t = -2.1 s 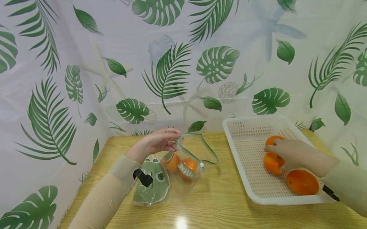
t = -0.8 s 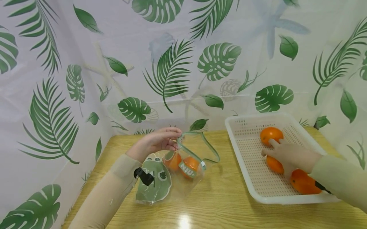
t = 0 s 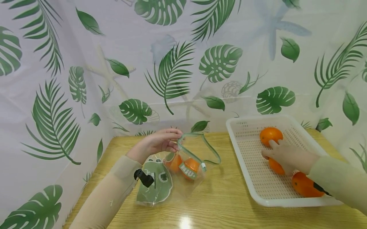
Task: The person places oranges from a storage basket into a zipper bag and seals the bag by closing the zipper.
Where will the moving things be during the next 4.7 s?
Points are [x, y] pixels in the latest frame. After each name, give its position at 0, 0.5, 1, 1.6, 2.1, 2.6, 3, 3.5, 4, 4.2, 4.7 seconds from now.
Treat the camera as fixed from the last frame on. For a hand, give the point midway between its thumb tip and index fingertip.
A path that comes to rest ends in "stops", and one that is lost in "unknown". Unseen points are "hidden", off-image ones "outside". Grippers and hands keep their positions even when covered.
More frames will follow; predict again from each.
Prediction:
orange: [278, 164] [278, 158] [274, 152] [269, 147] [266, 144] [260, 143] [251, 143] [246, 141] [240, 140] [236, 140] [226, 142]
right hand: [275, 161] [274, 157] [273, 152] [268, 148] [265, 144] [258, 144] [250, 143] [246, 142] [240, 139] [237, 140] [228, 141]

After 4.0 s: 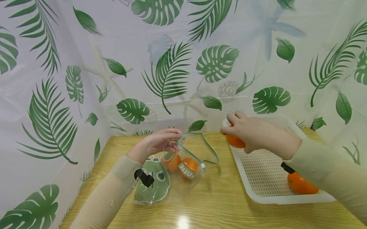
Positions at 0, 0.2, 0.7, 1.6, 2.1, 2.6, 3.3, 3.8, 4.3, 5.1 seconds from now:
clear zipper bag with green frog print: [174, 169] [174, 169] [174, 169] [173, 168] [173, 168] [172, 168] [171, 168] [170, 168] [170, 167] [169, 162]
orange: [236, 139] [232, 139] [223, 141] [207, 142] [202, 144] [198, 146] [193, 146] [182, 150] [182, 150] [177, 153]
left hand: [187, 135] [187, 135] [187, 135] [186, 135] [184, 135] [183, 135] [183, 135] [182, 134] [181, 133] [180, 126]
right hand: [237, 138] [234, 139] [224, 140] [209, 142] [205, 142] [201, 143] [197, 145] [195, 143] [201, 142] [218, 140]

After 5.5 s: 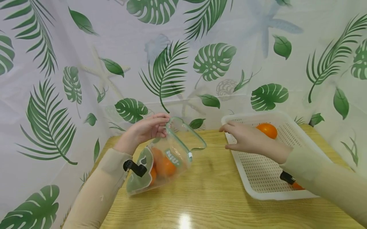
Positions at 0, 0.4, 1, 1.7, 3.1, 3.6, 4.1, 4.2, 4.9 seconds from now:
orange: [157, 156] [157, 154] [161, 152] [161, 151] [161, 149] stops
right hand: [226, 138] [233, 137] [241, 137] [250, 136] [259, 131] stops

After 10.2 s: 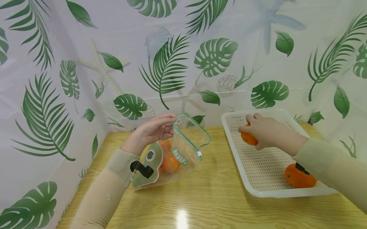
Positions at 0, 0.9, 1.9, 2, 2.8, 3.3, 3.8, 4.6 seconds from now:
orange: [250, 135] [243, 136] [231, 139] [230, 139] [220, 138] [215, 137] [210, 136] [200, 133]
right hand: [249, 137] [242, 137] [230, 138] [229, 138] [220, 138] [215, 138] [209, 137] [200, 135]

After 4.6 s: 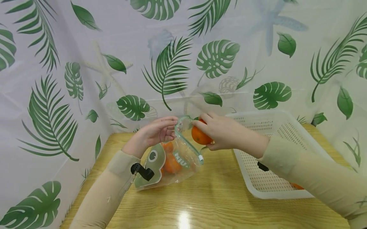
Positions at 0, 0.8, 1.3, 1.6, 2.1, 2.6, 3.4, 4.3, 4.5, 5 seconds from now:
orange: [202, 134] [199, 138] [186, 165] stops
right hand: [202, 136] [201, 138] [200, 137] [201, 138] [204, 137] [209, 137] [221, 137] [238, 137] [241, 137] [250, 135]

